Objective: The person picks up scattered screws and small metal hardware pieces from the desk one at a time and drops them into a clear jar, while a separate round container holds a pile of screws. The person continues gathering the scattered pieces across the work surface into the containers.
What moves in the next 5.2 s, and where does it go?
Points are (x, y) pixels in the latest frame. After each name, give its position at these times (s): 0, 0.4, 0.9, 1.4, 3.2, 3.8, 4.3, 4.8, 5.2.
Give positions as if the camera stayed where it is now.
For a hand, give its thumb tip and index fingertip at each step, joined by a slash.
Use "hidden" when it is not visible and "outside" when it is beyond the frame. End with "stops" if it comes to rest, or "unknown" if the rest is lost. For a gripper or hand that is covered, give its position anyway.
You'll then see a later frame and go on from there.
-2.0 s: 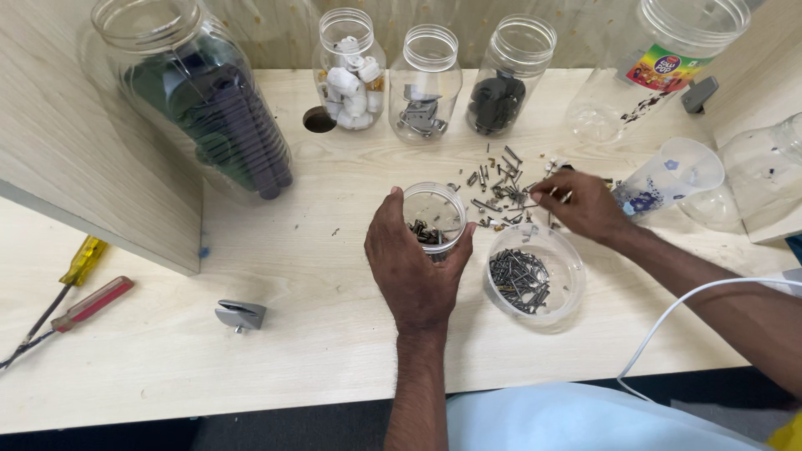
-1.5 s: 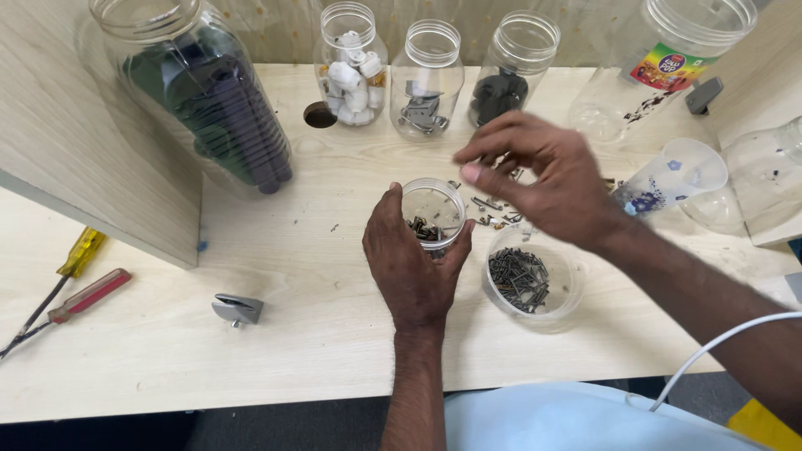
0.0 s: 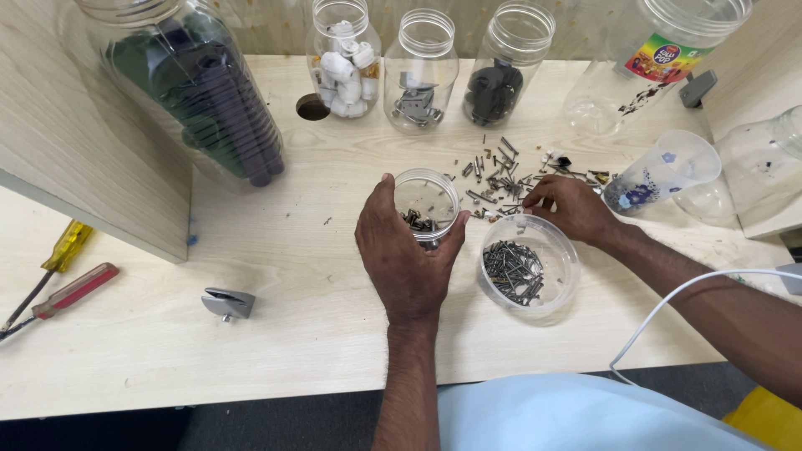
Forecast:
right hand: (528, 213)/(528, 207) (536, 173)/(538, 169) (452, 183)/(449, 174) (501, 171)/(498, 163) (464, 146)/(461, 137) (441, 200)/(447, 194) (447, 170)/(451, 165) (439, 187)/(437, 170) (495, 173)/(493, 160)

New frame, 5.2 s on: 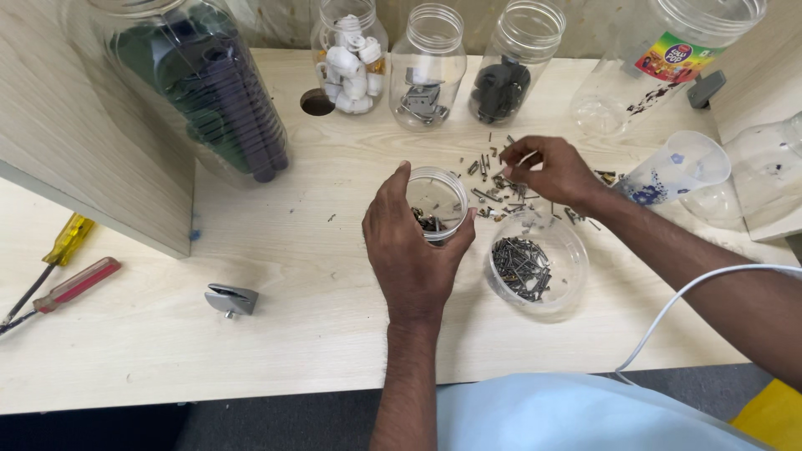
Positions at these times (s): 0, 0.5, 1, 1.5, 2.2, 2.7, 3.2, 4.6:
left hand: (478, 216)/(406, 168) (476, 214)/(404, 175) (476, 211)/(403, 175) (479, 208)/(405, 172) (485, 208)/(429, 163) (490, 216)/(435, 177) (487, 213)/(432, 179) (494, 213)/(432, 200)
right hand: (503, 173)/(502, 159) (487, 195)/(491, 191) (491, 187)/(495, 188) (565, 203)/(565, 188) (562, 210)/(564, 201) (546, 201)/(549, 195) (569, 189)/(571, 182) (537, 221)/(543, 212)

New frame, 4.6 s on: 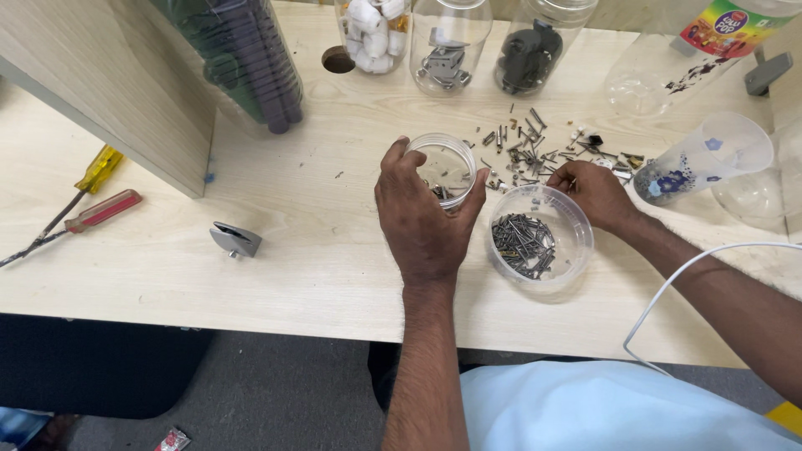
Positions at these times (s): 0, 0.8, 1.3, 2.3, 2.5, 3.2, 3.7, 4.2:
dark metal screw: (553, 178) (562, 165) hidden hidden hidden hidden hidden hidden
small metal screw: hidden hidden hidden (553, 176) (576, 156) (562, 200) hidden hidden
left hand: (487, 173)/(424, 154) (491, 171)/(425, 139) (484, 172)/(416, 126) (488, 173)/(407, 139) stops
right hand: (547, 197)/(554, 188) (580, 187)/(576, 172) (597, 172)/(595, 158) (551, 187)/(559, 186) (573, 162)/(577, 163) (571, 208)/(566, 197) (562, 174)/(567, 164) (561, 177)/(565, 175)

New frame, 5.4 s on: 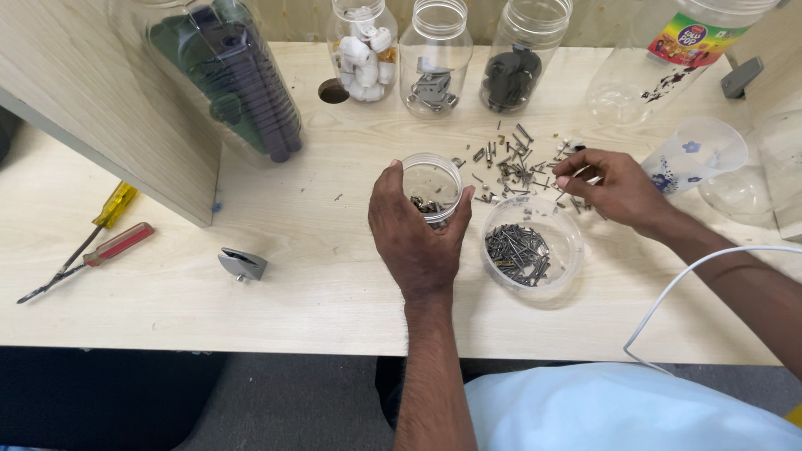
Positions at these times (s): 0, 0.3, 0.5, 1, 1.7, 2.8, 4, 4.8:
clear jar of mixed metal hardware: (422, 203) (422, 203) (422, 203) (422, 203) (422, 203) (423, 204) (362, 198) (362, 198)
thin metal screw: hidden hidden hidden hidden (586, 163) (558, 197) hidden hidden
left hand: (475, 192)/(400, 164) (474, 191)/(398, 163) (473, 191)/(397, 162) (473, 191)/(397, 164) (475, 192)/(399, 164) (476, 193)/(401, 166) (499, 306)/(416, 245) (497, 319)/(444, 240)
right hand: (560, 187)/(556, 177) (549, 186)/(554, 175) (543, 188)/(550, 182) (547, 184)/(553, 185) (594, 170)/(585, 162) (570, 200)/(562, 190) (552, 230)/(555, 208) (554, 223)/(557, 213)

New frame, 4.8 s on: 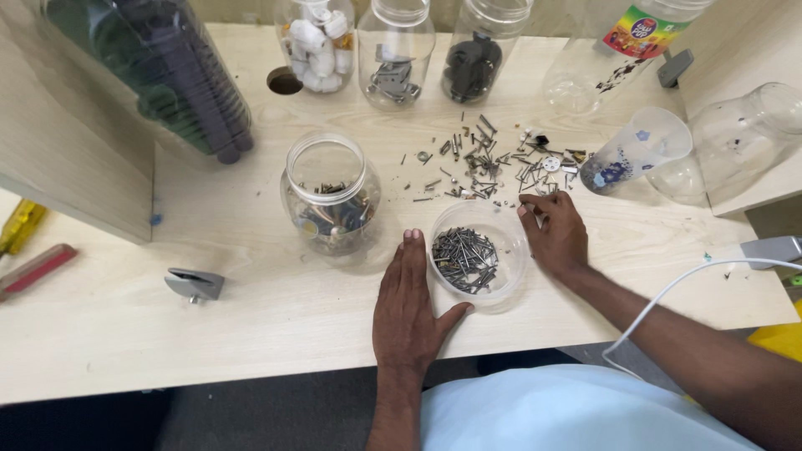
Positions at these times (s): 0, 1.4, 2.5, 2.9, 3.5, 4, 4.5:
tiny hardware piece: hidden hidden hidden (536, 246) (666, 124) hidden hidden
right hand: (523, 211)/(525, 201) (515, 204)/(517, 192) (529, 247)/(522, 233) (532, 253)/(529, 241) (668, 133)/(677, 124) (561, 192)/(562, 180) (541, 201)/(552, 202)

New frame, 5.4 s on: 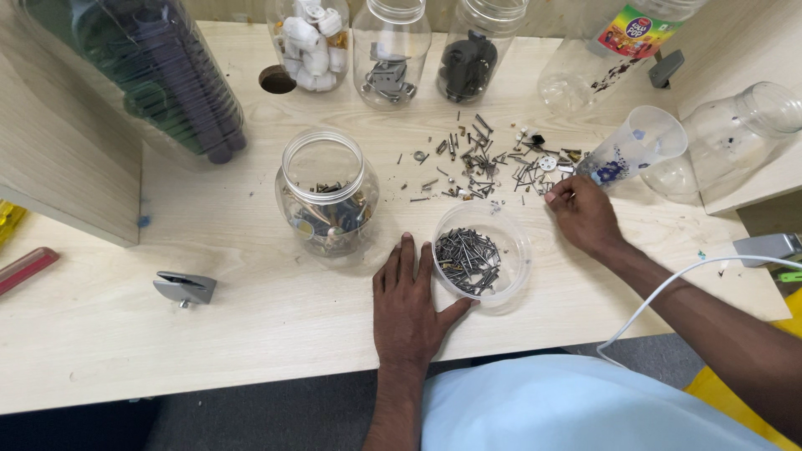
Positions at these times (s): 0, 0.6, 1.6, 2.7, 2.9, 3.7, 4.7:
right hand: (545, 195)/(554, 196) (535, 196)/(540, 191) (538, 187)/(545, 190) (525, 202)/(523, 183) (525, 200)/(516, 187) (518, 199)/(525, 195) (542, 190)/(539, 182)

